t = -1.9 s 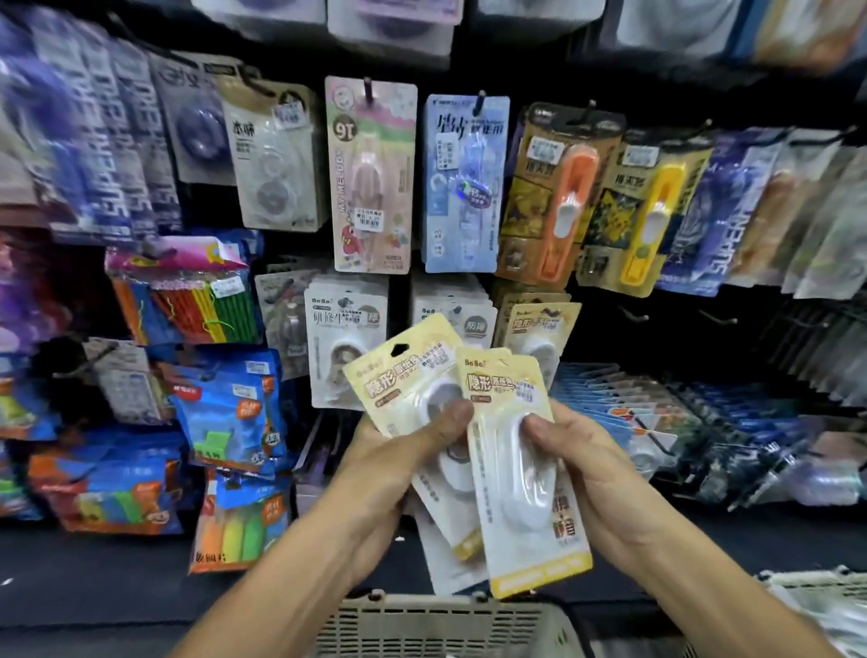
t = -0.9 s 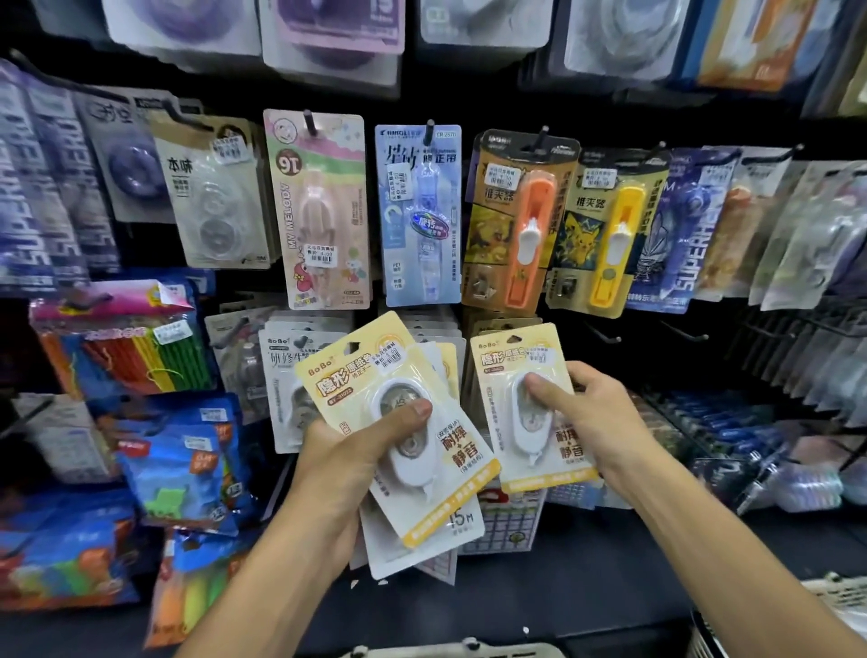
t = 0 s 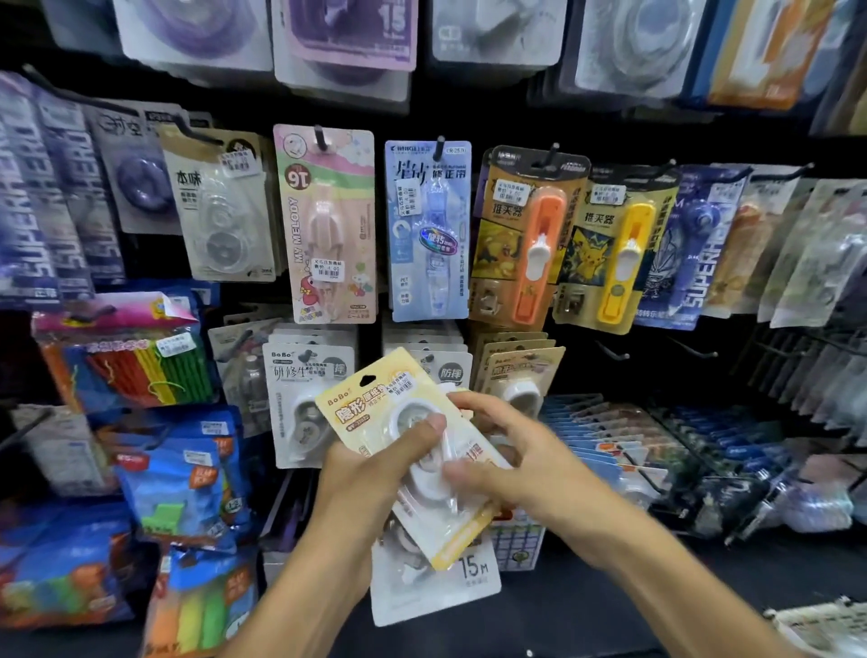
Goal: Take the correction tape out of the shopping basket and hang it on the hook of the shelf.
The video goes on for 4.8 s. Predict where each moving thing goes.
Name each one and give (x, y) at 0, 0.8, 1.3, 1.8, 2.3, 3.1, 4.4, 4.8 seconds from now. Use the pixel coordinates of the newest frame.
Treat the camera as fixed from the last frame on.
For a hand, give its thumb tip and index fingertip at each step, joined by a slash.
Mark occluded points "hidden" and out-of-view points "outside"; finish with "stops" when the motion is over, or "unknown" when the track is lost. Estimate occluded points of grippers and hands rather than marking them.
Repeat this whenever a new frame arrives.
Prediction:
yellow correction tape pack: (417, 454) (525, 394) (525, 394) (525, 394) (525, 394) (525, 394) hidden hidden
white 15m correction tape pack: (431, 570) (423, 460) (498, 438) (344, 442) (320, 406) (320, 406) (320, 406) hidden
yellow correction tape pack: hidden hidden (401, 452) (144, 403) (178, 421) (560, 425) hidden hidden
stack of yellow correction tape packs: hidden (489, 487) (463, 466) (365, 427) hidden hidden hidden hidden
left hand: (449, 434)/(430, 411) (443, 437)/(420, 400) (416, 430)/(398, 396) (148, 374)/(102, 352) (175, 401)/(159, 364) (369, 455)/(354, 389) outside outside
right hand: (444, 454)/(446, 401) (547, 442)/(570, 415) (508, 457)/(515, 419) (331, 451)/(352, 407) (315, 444)/(364, 397) (588, 451)/(572, 439) outside outside

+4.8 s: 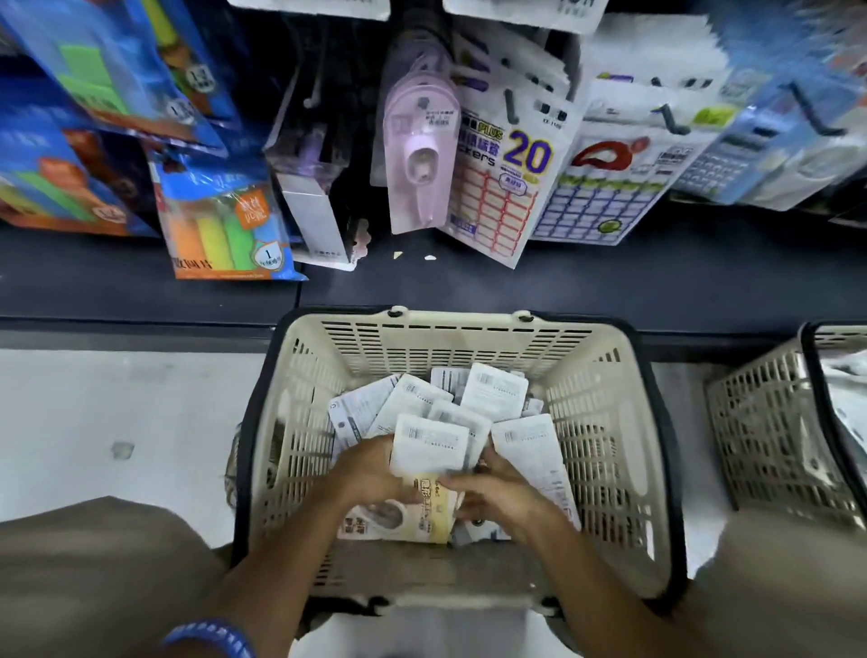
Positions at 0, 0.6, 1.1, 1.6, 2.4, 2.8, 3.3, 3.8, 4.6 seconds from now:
bunch of yellow correction tape packs: (433, 448) (455, 402) (368, 436) (404, 477) (392, 460) (366, 477) (386, 453) (379, 443) outside
yellow correction tape pack: hidden hidden hidden hidden hidden (488, 420) (488, 420) (463, 396) outside
left hand: (424, 506)/(413, 451) (427, 395)/(438, 423) (388, 437)/(371, 409) (415, 423)/(432, 430) (397, 440)/(392, 426) (382, 439)/(392, 442) (397, 440)/(382, 426) (391, 432)/(373, 416) unknown
right hand: (435, 480)/(450, 450) (464, 434)/(464, 397) (439, 511)/(442, 456) (434, 440)/(426, 424) (445, 447)/(444, 448) (431, 495)/(421, 479) (552, 440)/(486, 391) (494, 379)/(500, 389) outside

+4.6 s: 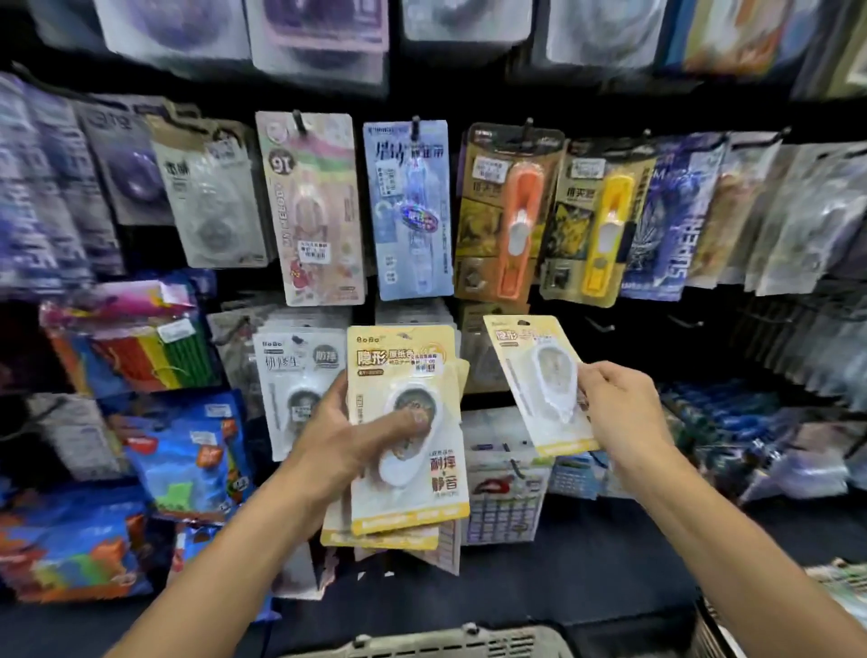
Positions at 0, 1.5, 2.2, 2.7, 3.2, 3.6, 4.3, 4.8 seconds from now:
bunch of yellow correction tape packs: (404, 431) (400, 434) (407, 412) (435, 418) (401, 396) (465, 416) (498, 361) (501, 363)
yellow correction tape pack: hidden hidden (537, 399) (510, 359) hidden hidden hidden hidden
yellow correction tape pack: hidden hidden hidden (444, 445) (536, 398) (530, 343) hidden hidden
left hand: (420, 429)/(396, 379) (423, 409)/(399, 374) (407, 396)/(395, 364) (452, 420)/(425, 376) (409, 394)/(392, 360) (449, 404)/(453, 369) (421, 416)/(418, 353) (399, 513)/(408, 475)
right hand: (578, 366)/(566, 396) (555, 397)/(575, 386) (548, 388)/(561, 383) (449, 447)/(466, 411) (551, 394)/(548, 382) (464, 422)/(497, 362) (512, 356)/(531, 381) (529, 477)/(532, 482)

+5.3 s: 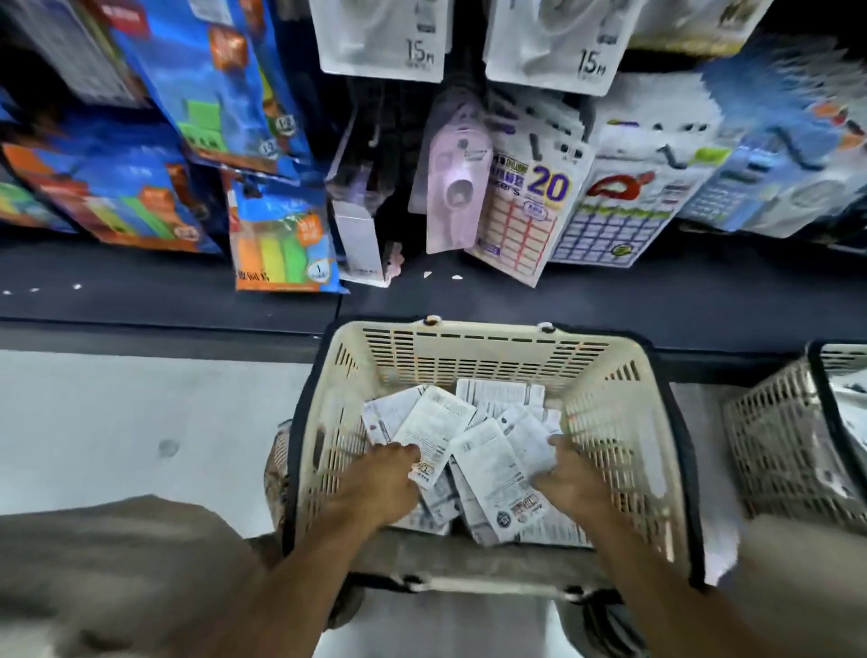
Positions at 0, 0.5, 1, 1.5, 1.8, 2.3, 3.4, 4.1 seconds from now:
bunch of yellow correction tape packs with white backs: (497, 478) (462, 446) (466, 424) (462, 443) (446, 444) (541, 322) (679, 68) (604, 63)
white correction tape pack: hidden hidden hidden (544, 522) (540, 510) (677, 277) hidden outside
white correction tape pack: hidden hidden hidden hidden hidden (567, 249) (579, 15) (585, 21)
left hand: (409, 481)/(415, 455) (442, 426)/(417, 410) (469, 432)/(464, 423) (463, 449)/(456, 440) (447, 454)/(444, 445) (560, 270)/(559, 281) outside outside
right hand: (525, 480)/(548, 443) (465, 474)/(475, 458) (476, 455)/(468, 448) (515, 499)/(525, 468) (522, 517)/(514, 479) (622, 246)/(599, 227) (864, 21)/outside outside

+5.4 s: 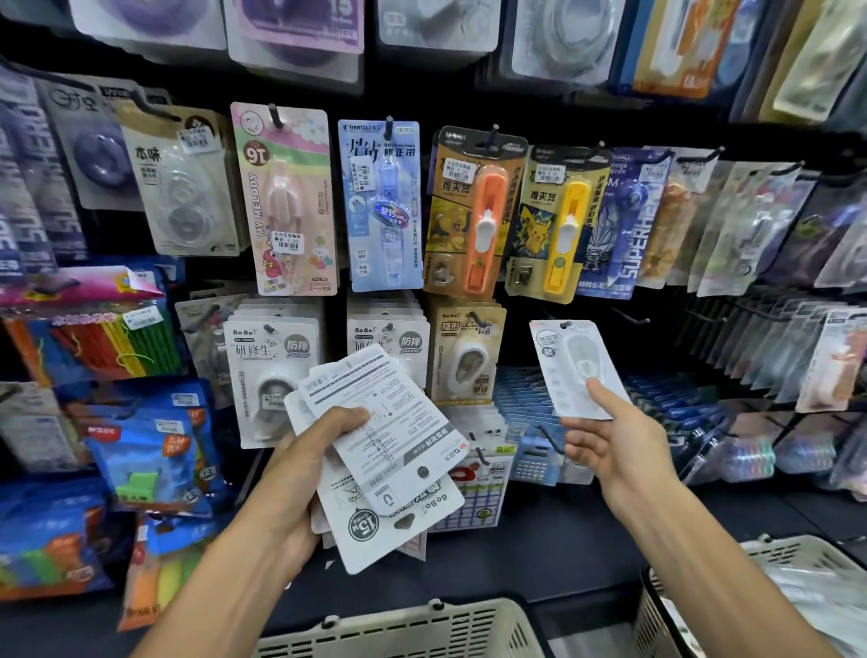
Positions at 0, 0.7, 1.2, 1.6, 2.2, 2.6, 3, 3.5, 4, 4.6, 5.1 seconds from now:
bunch of yellow correction tape packs with white backs: (379, 509) (390, 492) (388, 491) (374, 483) (401, 524) (376, 509) (383, 483) (384, 478) (456, 480) (385, 464) (362, 450)
white correction tape pack: (578, 369) (535, 344) (535, 344) (535, 344) (535, 344) (535, 344) (535, 344) (535, 344) hidden hidden hidden
white correction tape pack: (386, 427) (492, 375) (429, 395) (506, 440) (508, 491) (490, 520) (597, 376) (594, 365) (533, 341) stops
white correction tape pack: hidden hidden hidden hidden hidden hidden hidden hidden hidden (435, 422) (458, 418)
left hand: (368, 421)/(375, 404) (398, 457)/(400, 439) (408, 444)/(392, 420) (385, 440)/(368, 413) (433, 493)/(420, 450) (412, 473)/(393, 428) (398, 447)/(380, 412) (401, 444)/(380, 407) (440, 498)/(457, 450) (377, 405)/(394, 390) (381, 434)/(353, 392)
right hand: (584, 384)/(584, 400) (508, 389)/(499, 387) (444, 441)/(451, 417) (540, 416)/(524, 378) (497, 417)/(500, 393) (504, 462)/(508, 468) (638, 388)/(627, 401) (634, 381)/(628, 393) (500, 391)/(464, 430) (451, 441)/(449, 420) (492, 451)/(484, 419)

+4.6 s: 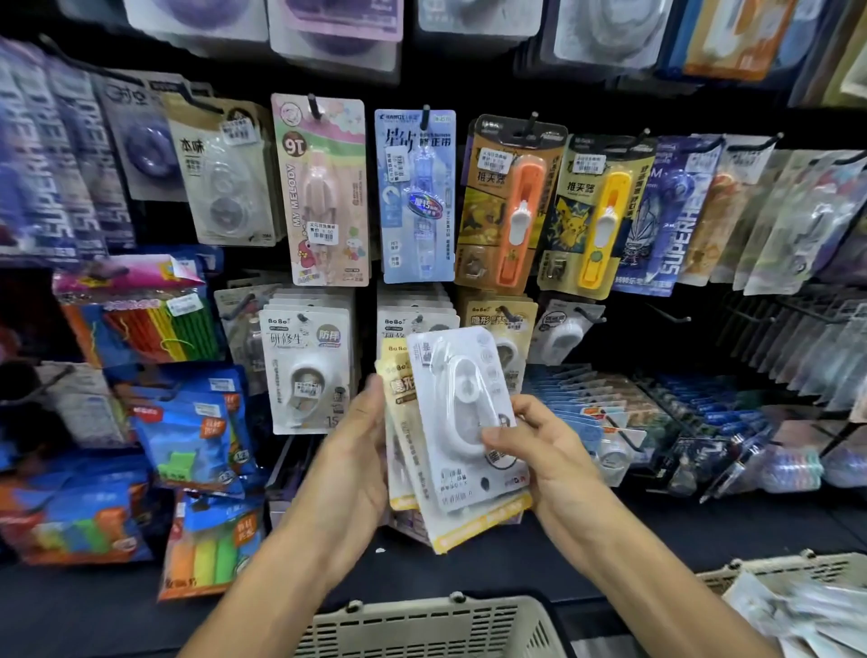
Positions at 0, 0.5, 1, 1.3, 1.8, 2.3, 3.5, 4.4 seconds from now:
bunch of yellow correction tape packs with white backs: (413, 454) (390, 440) (436, 483) (431, 478) (422, 445) (416, 435) (449, 400) (508, 354)
white correction tape pack: (467, 414) (490, 411) (542, 481) (536, 481) (574, 361) (612, 369) (577, 353) hidden
left hand: (408, 395)/(424, 381) (410, 424)/(383, 382) (476, 487)/(467, 427) (483, 468)/(473, 424) (437, 417)/(423, 385) (430, 413)/(414, 385) (456, 397)/(455, 376) (390, 616)/(392, 584)
right hand: (481, 434)/(479, 413) (523, 446)/(515, 414) (506, 407)/(512, 412) (506, 395)/(509, 398) (581, 368)/(598, 348) (625, 371)/(636, 363) (468, 423)/(476, 392) (480, 605)/(482, 589)

